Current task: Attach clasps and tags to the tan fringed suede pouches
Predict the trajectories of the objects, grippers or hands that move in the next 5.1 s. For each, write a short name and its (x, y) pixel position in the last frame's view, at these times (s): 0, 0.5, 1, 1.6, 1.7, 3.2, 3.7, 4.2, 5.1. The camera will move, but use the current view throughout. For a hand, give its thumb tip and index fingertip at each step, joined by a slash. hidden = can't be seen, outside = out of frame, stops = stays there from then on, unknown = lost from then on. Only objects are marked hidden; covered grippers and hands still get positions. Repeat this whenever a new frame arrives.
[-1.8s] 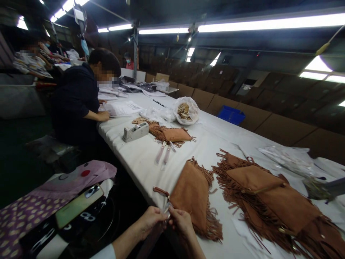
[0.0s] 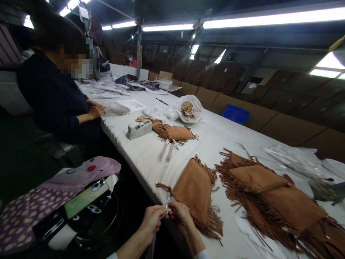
paper-wrapped strap with buckle: (163, 214) (167, 210) (169, 209) (162, 215) (165, 214) hidden hidden (173, 210) (171, 209)
left hand: (166, 206)/(169, 213) (167, 208)/(172, 207) (168, 212)/(175, 211) (152, 213)/(154, 212) (162, 205)/(163, 211) unknown
right hand: (169, 203)/(169, 206) (170, 199)/(171, 206) (171, 194)/(172, 207) (174, 198)/(177, 207) (175, 198)/(177, 207) outside outside outside unknown

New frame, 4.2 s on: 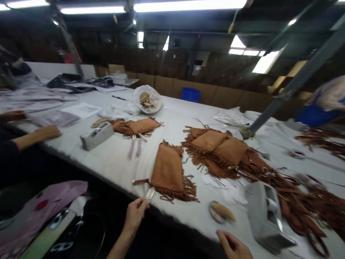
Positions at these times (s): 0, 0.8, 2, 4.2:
tan fringed suede pouch: (168, 170) (168, 170) (168, 170) (159, 181)
paper-wrapped strap with buckle: (149, 196) (150, 196) (151, 200) (134, 152)
left hand: (147, 195)/(146, 202) (145, 200)/(150, 198) (148, 198)/(151, 205) (164, 221)/(167, 225)

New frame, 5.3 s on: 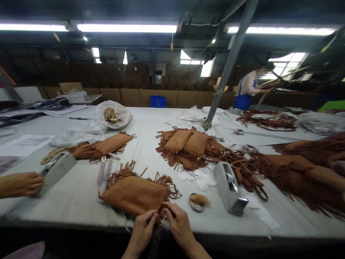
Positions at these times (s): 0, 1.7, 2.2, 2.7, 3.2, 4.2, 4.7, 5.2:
paper-wrapped strap with clasp: (156, 237) hidden (156, 235) (152, 239) (151, 241) (150, 245) (153, 243) (148, 255)
small white tissue paper piece: hidden (201, 176) (186, 179) (165, 186) (162, 191) (163, 198) (163, 202) (150, 240)
right hand: (168, 208)/(165, 207) (205, 178)/(206, 180) (183, 182)/(185, 185) (164, 190)/(164, 189) (161, 196)/(161, 197) (158, 206)/(160, 205) (158, 208)/(160, 209) (165, 225)/(154, 216)

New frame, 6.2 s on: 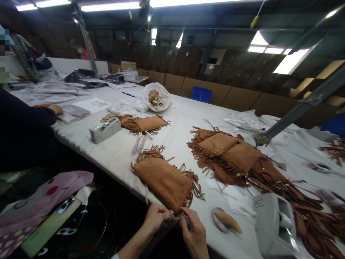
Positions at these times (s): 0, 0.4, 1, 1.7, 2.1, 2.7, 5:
left hand: (174, 211)/(170, 216) (170, 205)/(168, 214) (169, 209)/(167, 216) (169, 211)/(171, 215) (165, 222)/(172, 215) (151, 228)/(155, 229) unknown
right hand: (182, 216)/(180, 209) (170, 211)/(169, 226) (169, 210)/(172, 224) (168, 211)/(170, 217) (168, 212)/(170, 219) (171, 206)/(172, 216) outside

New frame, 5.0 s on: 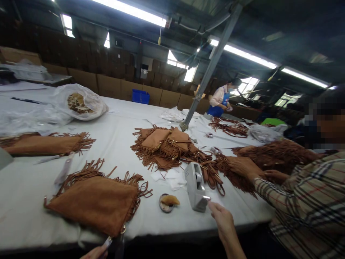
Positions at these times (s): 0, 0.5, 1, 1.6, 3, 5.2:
tan fringed suede pouch: (96, 204) (96, 204) (96, 204) (96, 204) (96, 204) (99, 174)
paper-wrapped strap with clasp: hidden (108, 238) (101, 244) (103, 246) (105, 242) hidden
right hand: (208, 201)/(207, 203) (185, 215)/(185, 219) (111, 233)/(114, 244) (108, 232)/(113, 245) (111, 237)/(114, 228) unknown

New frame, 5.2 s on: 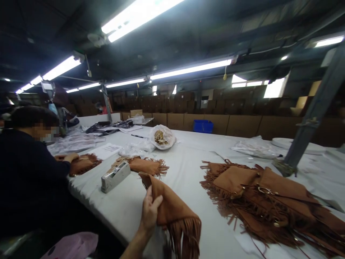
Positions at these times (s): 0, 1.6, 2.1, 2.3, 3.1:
tan fringed suede pouch: (174, 210) (144, 168) stops
tan fringed suede pouch: (236, 179) (233, 181) (222, 184) (211, 204) (200, 224)

